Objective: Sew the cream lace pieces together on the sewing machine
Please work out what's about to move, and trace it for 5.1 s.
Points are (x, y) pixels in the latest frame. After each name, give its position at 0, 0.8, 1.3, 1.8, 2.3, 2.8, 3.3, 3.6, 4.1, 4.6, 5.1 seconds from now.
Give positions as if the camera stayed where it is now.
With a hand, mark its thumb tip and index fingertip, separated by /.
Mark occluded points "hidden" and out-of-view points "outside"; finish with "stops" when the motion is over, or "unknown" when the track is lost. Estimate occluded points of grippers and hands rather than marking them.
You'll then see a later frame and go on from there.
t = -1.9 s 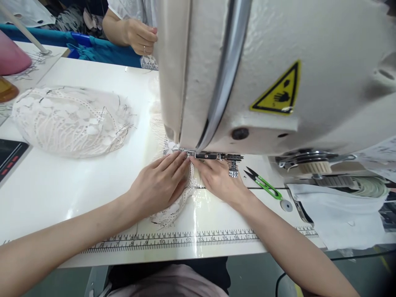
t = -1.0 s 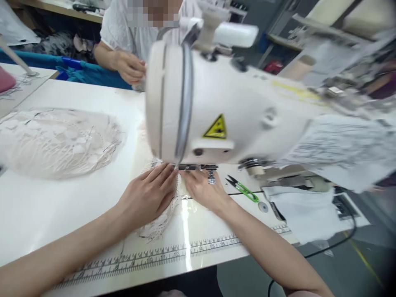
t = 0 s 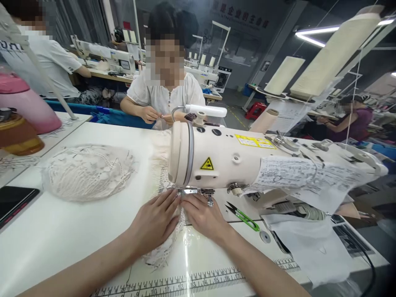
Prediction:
cream lace piece: (168, 235) (169, 231) (167, 234) (163, 218) (167, 207) (169, 201) (169, 201) (170, 198) (171, 196) stops
left hand: (179, 215)/(182, 196) (179, 214)/(182, 196) (178, 215)/(183, 196) (167, 260)/(165, 253) (157, 224)/(159, 232) (167, 222)/(171, 222) (171, 214)/(172, 219) (172, 214)/(171, 220) (180, 229)/(181, 206) (180, 225)/(180, 206) (174, 216)/(182, 207)
right hand: (191, 205)/(182, 203) (191, 205)/(182, 205) (191, 205)/(182, 205) (191, 215)/(184, 220) (180, 228)/(181, 217) (185, 220)/(182, 222) (184, 220)/(179, 206) (183, 217)/(180, 218) (184, 215)/(179, 216) (188, 210)/(182, 213) (187, 208)/(184, 206)

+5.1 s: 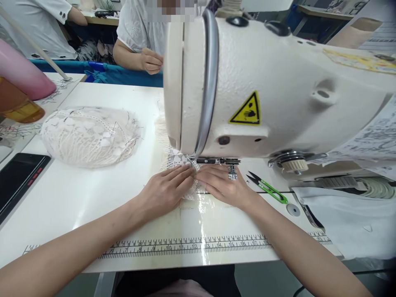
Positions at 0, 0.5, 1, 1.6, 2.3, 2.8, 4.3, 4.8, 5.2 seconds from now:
cream lace piece: (181, 163) (177, 163) (178, 161) (177, 158) (174, 158) (173, 154) stops
left hand: (186, 187)/(195, 177) (170, 187)/(183, 181) (174, 181)/(184, 175) (184, 183)/(192, 169) (183, 181)/(192, 171) (177, 178)/(187, 168) (188, 180)/(192, 166) (184, 179)/(189, 172) (180, 175)/(187, 166)
right hand: (201, 179)/(196, 176) (193, 183)/(184, 185) (197, 178)/(187, 179) (201, 173)/(194, 172) (203, 171)/(194, 166) (194, 177)/(186, 180) (200, 170)/(195, 171) (201, 172)/(191, 172) (194, 175)/(188, 174)

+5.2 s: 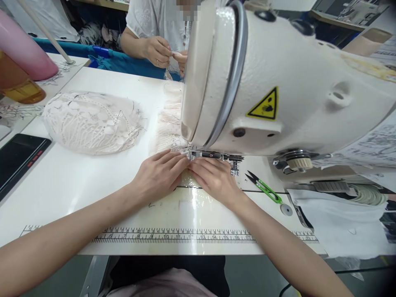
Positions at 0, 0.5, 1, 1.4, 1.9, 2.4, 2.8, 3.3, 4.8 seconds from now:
left hand: (182, 168)/(189, 160) (180, 169)/(179, 172) (179, 165)/(183, 169) (177, 165)/(181, 171) (178, 166)/(183, 171) (179, 166)/(183, 171) (180, 167)/(184, 171) (184, 169)/(188, 172) (184, 169)/(192, 162)

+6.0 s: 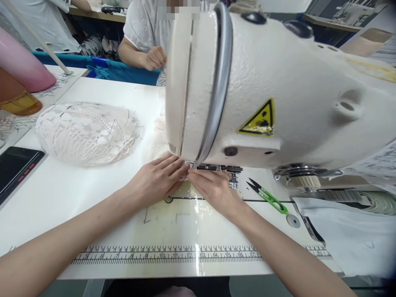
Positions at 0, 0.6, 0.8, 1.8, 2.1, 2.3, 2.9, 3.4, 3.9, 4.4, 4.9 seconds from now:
cream lace piece: (162, 149) (163, 149) (163, 148) (164, 152) (163, 150) (163, 149) (163, 154) (181, 169) (185, 168) stops
cream lace piece: (88, 134) (88, 134) (88, 134) (88, 134) (88, 134) (88, 134) (88, 134) (88, 134) (97, 133) (91, 135) (186, 207)
left hand: (184, 177)/(189, 169) (184, 178)/(189, 169) (184, 177)/(189, 169) (183, 178)/(186, 170) (184, 178)/(185, 167) (184, 179)/(185, 167) (185, 179)/(188, 168) (180, 165)/(178, 165) (120, 135)/(115, 116) (94, 140)/(93, 142) (190, 242)/(196, 236)
right hand: (195, 179)/(186, 177) (196, 175)/(191, 171) (197, 174)/(194, 168) (191, 184)/(189, 171) (190, 185)/(189, 167) (190, 184)/(190, 167) (191, 183)/(191, 167) (198, 176)/(195, 169) (201, 174)/(198, 171) (202, 174)/(198, 173) (207, 171)/(199, 167)

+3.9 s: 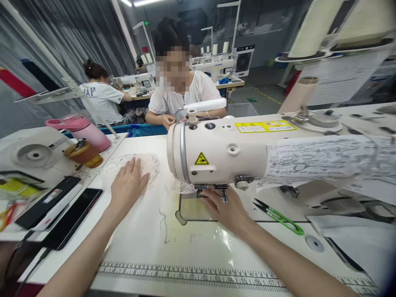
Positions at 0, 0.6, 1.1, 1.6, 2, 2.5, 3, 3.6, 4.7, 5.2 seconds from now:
cream lace piece: (133, 173) (129, 176) (200, 232) (192, 232) (189, 225) (189, 223) (190, 222) (185, 218) (191, 201) (189, 200)
left hand: (148, 173)/(145, 161) (134, 178)/(133, 180) (197, 252)/(203, 249) (199, 215)/(202, 204) (195, 210)/(202, 196) (195, 207)/(200, 193) (195, 207)/(201, 193) (177, 252)/(183, 240) (187, 202)/(193, 204) (187, 206)/(200, 199)
right hand: (204, 197)/(203, 195) (204, 196)/(203, 197) (209, 194)/(203, 192) (212, 204)/(205, 210) (212, 198)/(204, 202) (210, 198)/(208, 203) (211, 197)/(209, 203) (214, 202)/(202, 206) (205, 206)/(197, 208) (204, 207)/(198, 210)

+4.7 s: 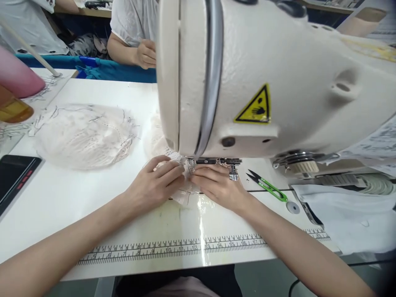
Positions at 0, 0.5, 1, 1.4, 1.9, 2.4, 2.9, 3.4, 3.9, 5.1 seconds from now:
cream lace piece: (183, 173) (180, 173) (179, 174) (182, 175) (183, 172) (178, 171) (180, 170) (181, 166) (177, 160) (171, 153)
left hand: (178, 176)/(185, 177) (177, 179)/(194, 170) (170, 179)/(192, 169) (175, 180)/(190, 167) (178, 180)/(191, 167) (171, 174)/(185, 168) (173, 178)/(183, 165) (178, 179)/(183, 165) (180, 178)/(188, 167) (179, 176)/(188, 170)
right hand: (199, 179)/(189, 180) (198, 180)/(190, 183) (197, 179)/(188, 181) (199, 177)/(190, 177) (203, 172)/(196, 171) (194, 176)/(187, 176) (196, 176)/(188, 175) (200, 174)/(191, 173) (202, 175)/(191, 170) (204, 170)/(196, 165)

